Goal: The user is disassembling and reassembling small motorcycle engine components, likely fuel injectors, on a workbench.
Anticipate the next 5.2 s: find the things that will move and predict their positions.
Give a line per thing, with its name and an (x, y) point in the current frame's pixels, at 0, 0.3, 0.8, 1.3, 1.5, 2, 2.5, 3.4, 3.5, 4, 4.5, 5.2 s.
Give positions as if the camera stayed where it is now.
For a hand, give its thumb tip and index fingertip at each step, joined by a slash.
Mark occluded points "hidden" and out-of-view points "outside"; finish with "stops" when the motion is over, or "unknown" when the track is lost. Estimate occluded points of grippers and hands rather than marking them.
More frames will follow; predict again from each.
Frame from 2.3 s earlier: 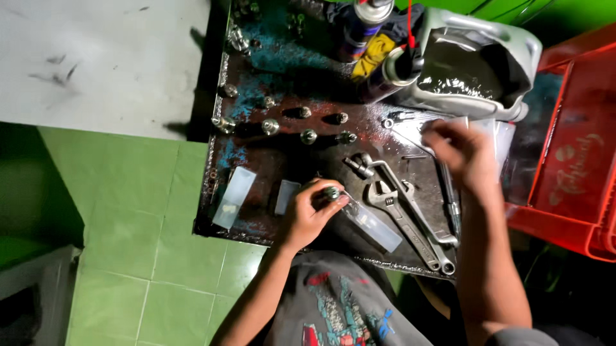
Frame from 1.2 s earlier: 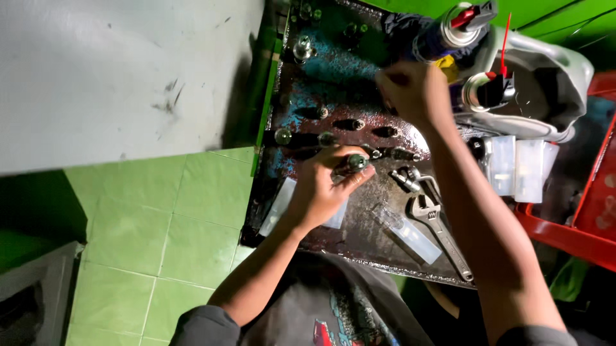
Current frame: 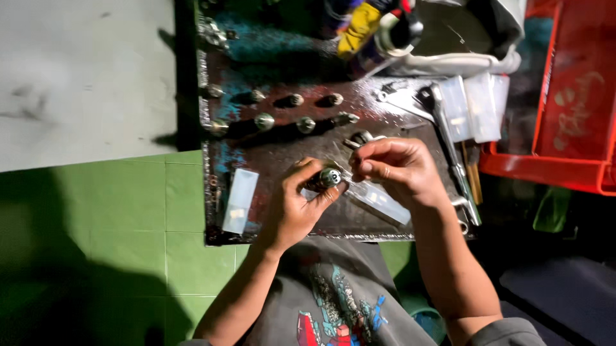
cylindrical metal injector body: (325, 179) (389, 190) (421, 198) (383, 188) (352, 177) (278, 204) (253, 189) (338, 143) (370, 140) (510, 140) (542, 141) (551, 141)
left hand: (344, 184)/(335, 170) (407, 197)/(401, 183) (432, 205)/(431, 190) (395, 195)/(393, 181) (373, 186)/(366, 170) (296, 205)/(291, 197) (262, 193)/(269, 182) (354, 159)/(345, 142) (387, 156)/(382, 137) (519, 149)/(527, 139) (544, 150)/(558, 137) (557, 152)/(573, 137)
right hand: (359, 167)/(359, 155) (408, 183)/(407, 173) (436, 200)/(441, 191) (410, 197)/(411, 186) (384, 181)/(384, 178) (299, 68)/(297, 65) (282, 30)/(285, 34) (383, 106)/(383, 100) (409, 128)/(414, 117) (544, 143)/(547, 138) (570, 147)/(577, 141) (568, 153)/(585, 142)

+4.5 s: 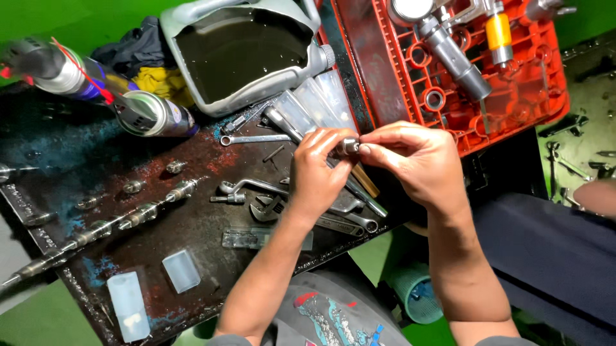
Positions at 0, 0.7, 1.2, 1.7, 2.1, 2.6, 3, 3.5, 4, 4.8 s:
cylindrical metal injector body: (346, 147) (348, 148) (350, 148) (255, 209) (75, 298) outside outside (48, 318) (55, 332) (65, 289)
left hand: (355, 153)/(356, 139) (362, 154)/(362, 139) (363, 154)/(363, 139) (276, 206)/(268, 195) (94, 291)/(80, 281) outside outside (67, 305)/(65, 309) (68, 317)/(70, 321) (83, 287)/(73, 282)
right hand: (360, 152)/(361, 145) (359, 160)/(364, 146) (361, 154)/(368, 143) (290, 157)/(293, 153) (82, 140)/(86, 135) (111, 117)/(116, 111) (81, 136)/(83, 126) (101, 183)/(94, 170) (87, 173)/(104, 175) (64, 254)/(57, 238)

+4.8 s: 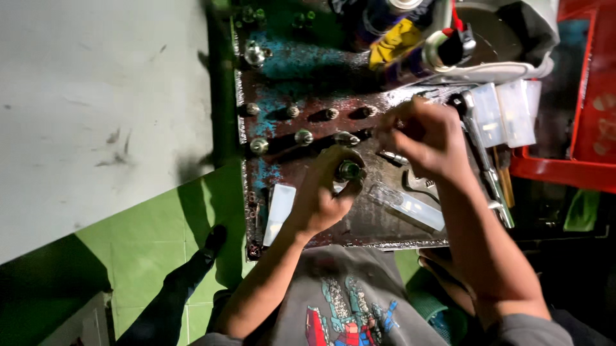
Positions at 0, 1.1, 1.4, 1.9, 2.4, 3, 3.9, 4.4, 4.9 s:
cylindrical metal injector body: (347, 171) (368, 177) (369, 178) (368, 176) (339, 197) (323, 189) (377, 184) (383, 188) (357, 199)
left hand: (364, 175)/(362, 168) (373, 188)/(379, 171) (374, 188)/(382, 172) (372, 192)/(376, 177) (344, 204)/(346, 196) (329, 195)/(328, 189) (387, 191)/(384, 174) (390, 195)/(390, 177) (366, 209)/(366, 192)
right hand: (373, 141)/(374, 125) (388, 181)/(391, 178) (389, 181)/(391, 177) (391, 181)/(390, 180) (324, 110)/(326, 108) (308, 93)/(302, 104) (394, 191)/(396, 191) (403, 195)/(401, 196) (370, 207)/(368, 204)

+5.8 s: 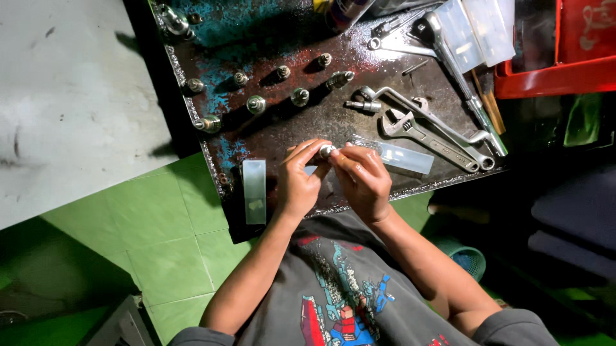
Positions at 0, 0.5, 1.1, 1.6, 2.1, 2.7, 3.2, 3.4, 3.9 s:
cylindrical metal injector body: (324, 152) (327, 151) (296, 128) stops
translucent plastic case sleeve: (404, 159) (404, 159) (393, 153) (381, 157) (420, 163) (445, 171) stops
clear plastic inner tray: (367, 145) (367, 145) (365, 144) (350, 151) (369, 156) (372, 154) (371, 154) (371, 154) hidden
steel injector nozzle tip: hidden hidden hidden hidden (374, 157) (380, 153) (379, 153) (380, 154) (377, 145)
left hand: (335, 159)/(331, 143) (337, 159)/(333, 144) (310, 131)/(306, 119) (336, 164)/(341, 152) (353, 169)/(357, 152) (373, 172)/(365, 155) (372, 172)/(365, 156) (371, 173)/(364, 156) (312, 135)/(289, 123)
right hand: (335, 157)/(334, 155) (335, 160)/(333, 157) (398, 170)/(405, 146) (386, 174)/(386, 148) (415, 177)/(419, 153) (383, 181)/(389, 154) (381, 167)/(388, 158) (382, 164)/(390, 155) (375, 142)/(373, 131)

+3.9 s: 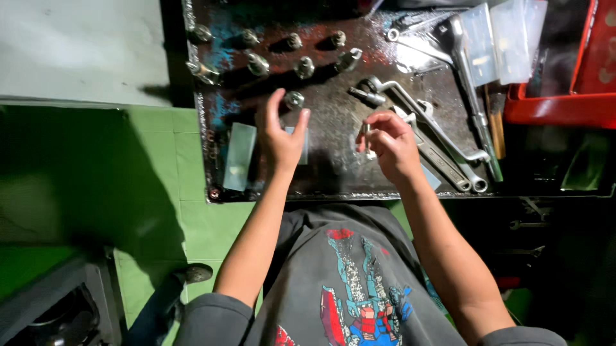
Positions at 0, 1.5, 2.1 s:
cylindrical metal injector body: (294, 100) (305, 134) (301, 131)
steel injector nozzle tip: (367, 137) (348, 130) (341, 130)
left hand: (304, 112)/(283, 93) (314, 143)/(315, 117) (307, 140)/(313, 106)
right hand: (365, 134)/(366, 122) (341, 138)/(351, 126) (332, 142)/(342, 125)

